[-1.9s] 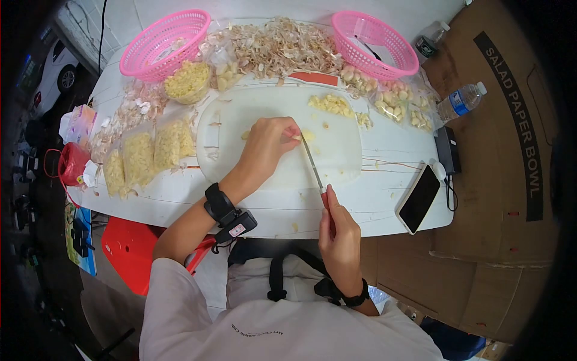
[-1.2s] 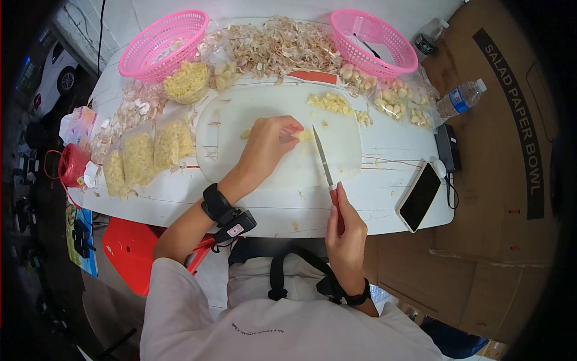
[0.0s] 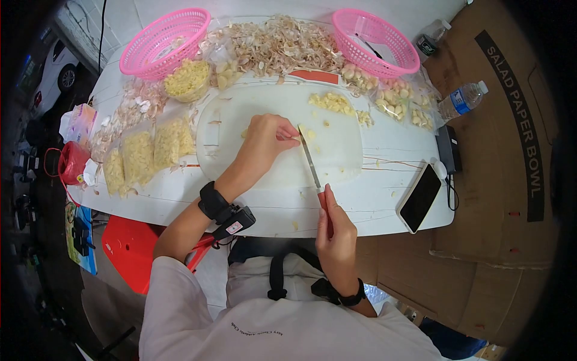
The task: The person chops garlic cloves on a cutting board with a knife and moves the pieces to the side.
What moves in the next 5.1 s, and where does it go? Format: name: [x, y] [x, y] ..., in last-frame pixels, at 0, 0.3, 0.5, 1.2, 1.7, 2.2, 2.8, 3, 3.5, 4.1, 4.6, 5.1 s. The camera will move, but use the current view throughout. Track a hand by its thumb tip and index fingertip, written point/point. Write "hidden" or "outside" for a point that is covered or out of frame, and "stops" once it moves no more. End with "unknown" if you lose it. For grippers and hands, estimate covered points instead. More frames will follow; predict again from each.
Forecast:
red-handled knife: [318, 187] [318, 186] [314, 185] [308, 173] [307, 169] [307, 171] [305, 169] [312, 188] [315, 187] [310, 170] [324, 185] [313, 185]
right hand: [322, 213]/[330, 185] [319, 213]/[329, 184] [314, 213]/[325, 182] [305, 200]/[316, 169] [305, 195]/[316, 165] [305, 198]/[316, 169] [305, 194]/[313, 165] [311, 212]/[319, 184] [317, 213]/[328, 183] [310, 195]/[317, 167] [323, 209]/[335, 180] [313, 212]/[324, 181]

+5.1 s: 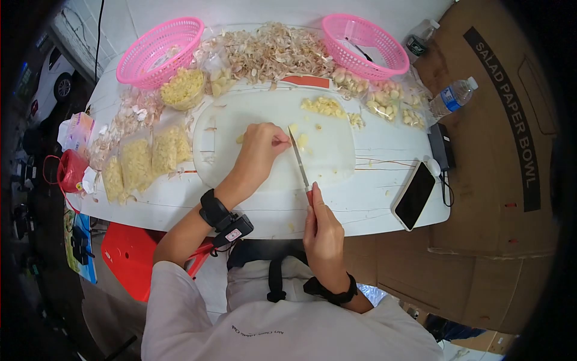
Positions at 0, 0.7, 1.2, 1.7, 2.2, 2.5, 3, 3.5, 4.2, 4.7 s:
red-handled knife: [307, 186] [318, 182] [321, 181] [322, 181] [324, 181] [323, 181] [324, 182] [309, 182] [308, 188] [304, 176]
left hand: [286, 142]/[284, 140] [282, 141]/[284, 136] [282, 139]/[292, 129] [288, 131]/[287, 123] [292, 146]/[291, 136] [296, 141]/[298, 135] [285, 140]/[285, 135] [281, 142]/[280, 135] [282, 146]/[282, 138] [282, 146]/[281, 141]
right hand: [308, 213]/[317, 182] [321, 206]/[330, 177] [326, 204]/[331, 179] [326, 202]/[332, 179] [328, 203]/[333, 180] [328, 203]/[333, 179] [326, 203]/[333, 180] [314, 203]/[320, 177] [312, 212]/[318, 182] [307, 199]/[311, 170]

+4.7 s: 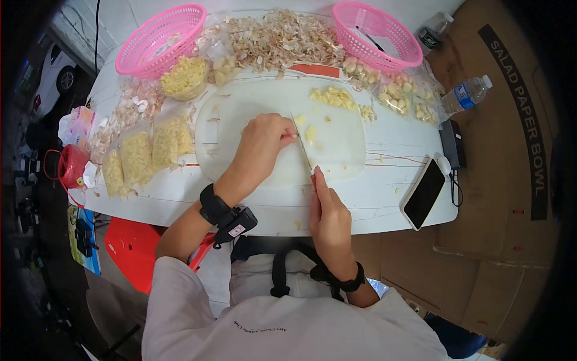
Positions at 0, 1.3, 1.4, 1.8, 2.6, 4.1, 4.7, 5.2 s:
red-handled knife: [312, 171] [317, 185] [318, 187] [314, 179] [311, 178] [317, 185] [314, 170] [317, 184]
right hand: [314, 195]/[320, 166] [317, 212]/[326, 181] [319, 214]/[328, 182] [318, 204]/[322, 176] [316, 204]/[319, 174] [323, 212]/[325, 184] [320, 193]/[321, 168] [321, 210]/[324, 181]

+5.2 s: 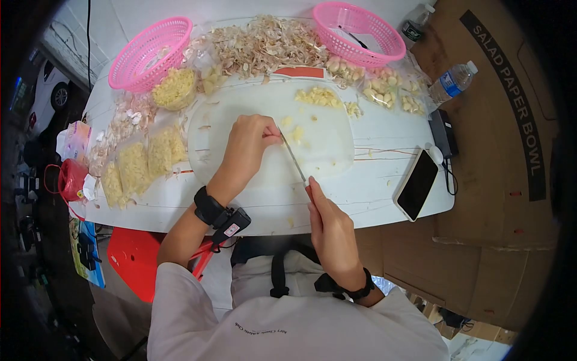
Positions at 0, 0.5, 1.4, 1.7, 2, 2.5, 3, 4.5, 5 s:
red-handled knife: [306, 181] [306, 173] [307, 173] [308, 180] [307, 180] [308, 177] [299, 171] [301, 166] [306, 179]
right hand: [312, 207]/[313, 178] [312, 196]/[312, 170] [314, 195]/[314, 168] [313, 205]/[317, 175] [312, 204]/[315, 175] [316, 199]/[317, 171] [305, 193]/[307, 166] [310, 188]/[309, 163] [310, 200]/[313, 171]

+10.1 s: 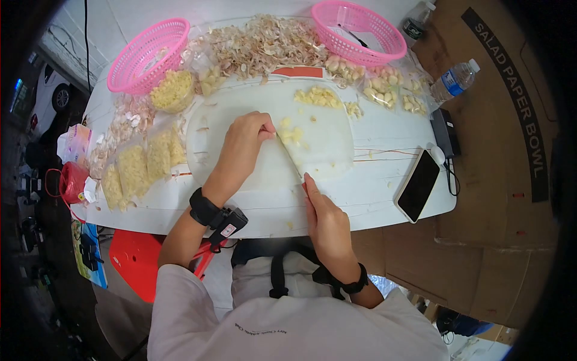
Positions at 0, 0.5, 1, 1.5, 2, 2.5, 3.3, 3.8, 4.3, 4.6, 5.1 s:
red-handled knife: [302, 180] [305, 179] [328, 170] [309, 175] [298, 178] [297, 173] [295, 174] [295, 175] [286, 165] [296, 173] [292, 175]
right hand: [310, 204]/[308, 177] [313, 201]/[311, 174] [332, 191]/[336, 165] [317, 197]/[320, 170] [304, 200]/[306, 172] [303, 193]/[305, 166] [303, 194]/[303, 169] [304, 195]/[304, 168] [293, 186]/[293, 162] [302, 193]/[304, 166] [299, 195]/[301, 167]

